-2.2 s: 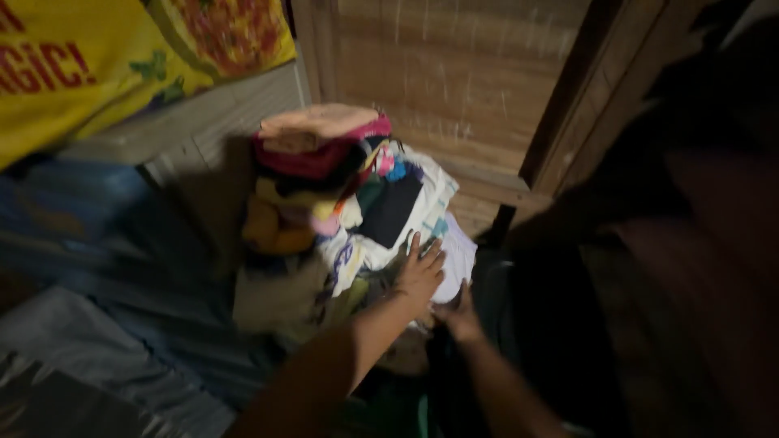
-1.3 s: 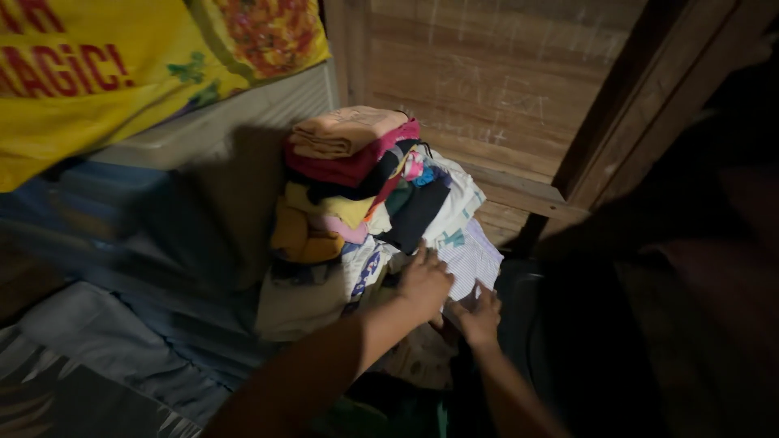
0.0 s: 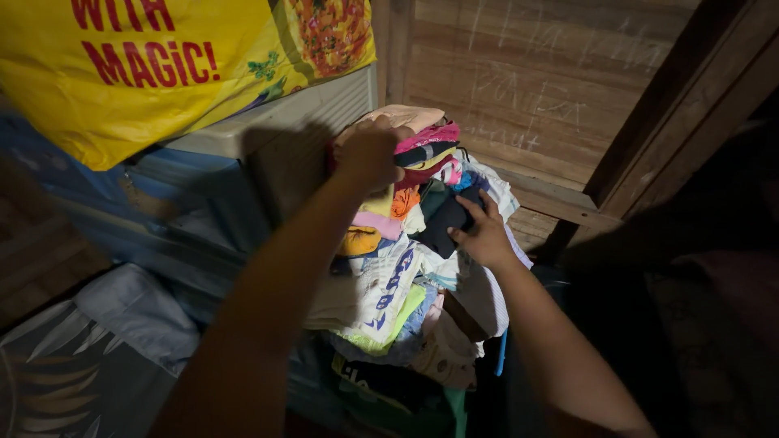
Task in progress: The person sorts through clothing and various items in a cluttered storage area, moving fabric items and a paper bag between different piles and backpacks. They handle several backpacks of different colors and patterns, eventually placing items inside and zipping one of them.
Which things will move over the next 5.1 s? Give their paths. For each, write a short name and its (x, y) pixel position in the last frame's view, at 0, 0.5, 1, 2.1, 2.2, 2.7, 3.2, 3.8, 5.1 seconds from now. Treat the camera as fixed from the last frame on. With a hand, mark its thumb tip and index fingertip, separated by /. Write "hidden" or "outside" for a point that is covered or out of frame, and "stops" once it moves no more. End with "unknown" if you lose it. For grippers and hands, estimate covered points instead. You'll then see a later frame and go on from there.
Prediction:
stack of folded clothes (peach, pink, black, yellow): (402, 144) (400, 145) (391, 143) (477, 113) (486, 127) (504, 165) (375, 185) (382, 179) hidden
left hand: (396, 176)/(408, 138) (404, 180)/(411, 142) (406, 189)/(409, 153) (410, 192)/(418, 192) (401, 170)/(431, 175) (443, 129)/(433, 122) (364, 156)/(337, 135) (401, 175)/(391, 146) outside
right hand: (451, 234)/(458, 198) (449, 214)/(453, 191) (429, 147)/(412, 164) (558, 65)/(532, 64) (584, 77)/(554, 77) (575, 87)/(535, 89) (395, 170)/(407, 171) (525, 226)/(544, 227) outside

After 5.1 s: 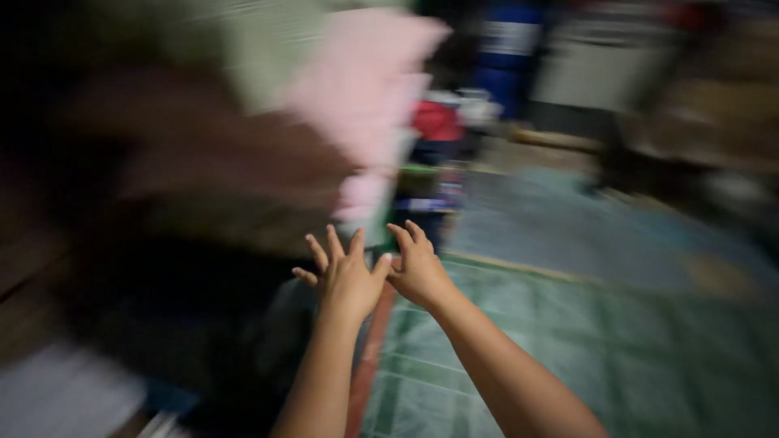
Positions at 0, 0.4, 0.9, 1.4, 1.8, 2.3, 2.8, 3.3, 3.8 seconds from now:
left hand: (387, 260)/(359, 230) (738, 347)/(716, 292) outside outside outside outside outside outside outside
right hand: (384, 273)/(392, 227) outside outside outside outside outside outside outside outside

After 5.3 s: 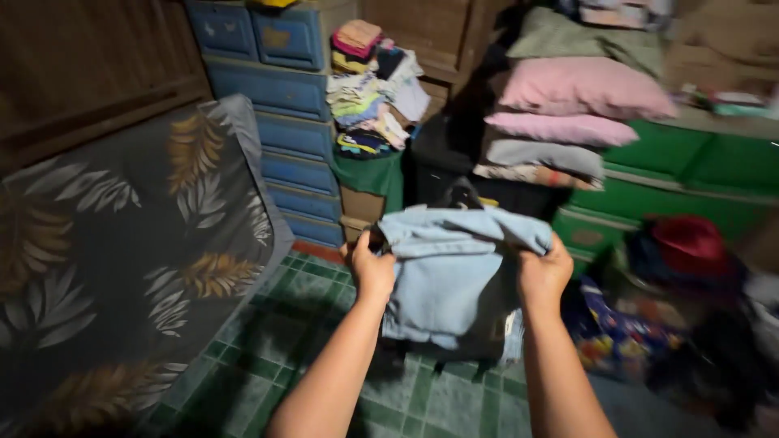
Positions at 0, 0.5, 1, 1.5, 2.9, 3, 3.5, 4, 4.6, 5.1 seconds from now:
light blue backpack: (453, 277) (422, 115) (445, 45) (467, 30) (460, 35) (458, 36) (460, 28) (460, 28) (460, 28) hidden
left hand: (392, 249)/(376, 231) (391, 93)/(378, 79) (427, 38)/(415, 30) (452, 26)/(443, 16) (440, 64)/(434, 58) (441, 64)/(438, 61) (441, 68)/(433, 61) (434, 90)/(430, 78) (445, 69)/(439, 51) (501, 76)/(515, 59)
right hand: (519, 244)/(526, 225) (467, 85)/(472, 76) (481, 21)/(487, 13) (499, 15)/(512, 9) (481, 70)/(497, 78) (481, 71)/(483, 84) (487, 76)/(500, 71) (454, 92)/(466, 72) (446, 101)/(470, 90) (493, 90)/(515, 84)

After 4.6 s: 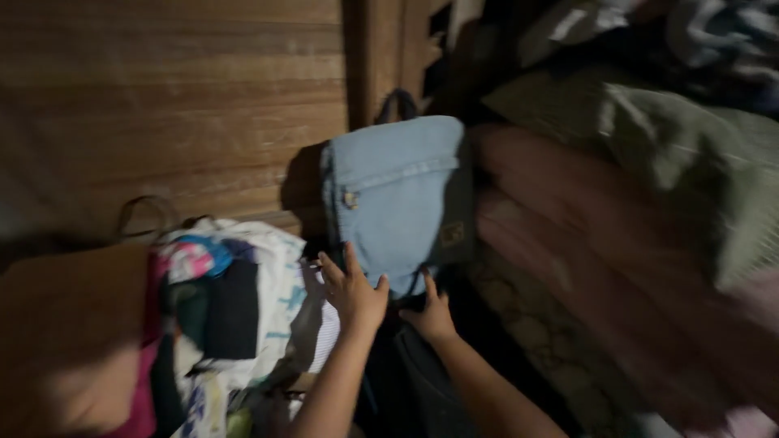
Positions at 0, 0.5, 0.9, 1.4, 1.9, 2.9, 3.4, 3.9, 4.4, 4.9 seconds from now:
left hand: (384, 276)/(346, 242) outside unknown
right hand: (401, 315)/(430, 268) outside unknown

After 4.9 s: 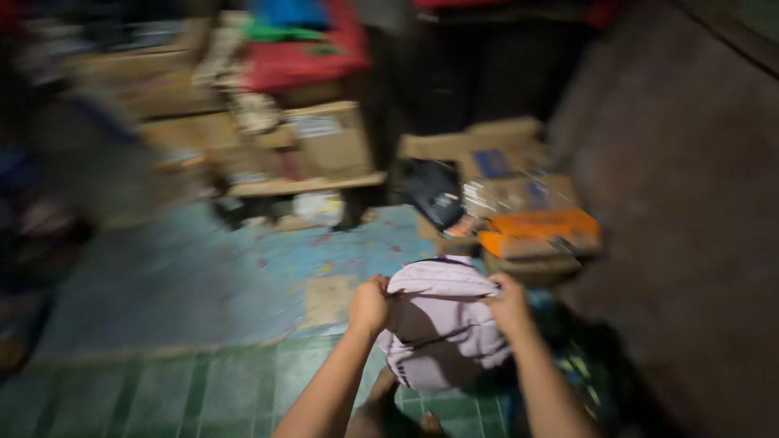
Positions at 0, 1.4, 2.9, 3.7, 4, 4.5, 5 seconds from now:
lilac backpack: (443, 322) outside hidden hidden hidden hidden hidden
left hand: (404, 295)/(389, 292) outside unknown
right hand: (478, 298)/(485, 282) outside unknown

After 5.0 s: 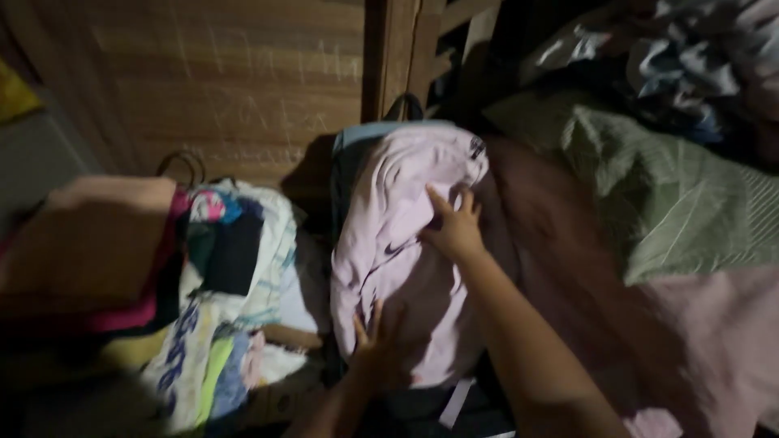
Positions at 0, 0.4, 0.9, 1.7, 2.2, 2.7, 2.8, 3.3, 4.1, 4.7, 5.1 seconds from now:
left hand: (417, 385)/(428, 339) (441, 308)/(435, 268) (536, 271)/(511, 212) unknown
right hand: (419, 237)/(427, 185) (440, 247)/(447, 205) (526, 312)/(542, 253) unknown

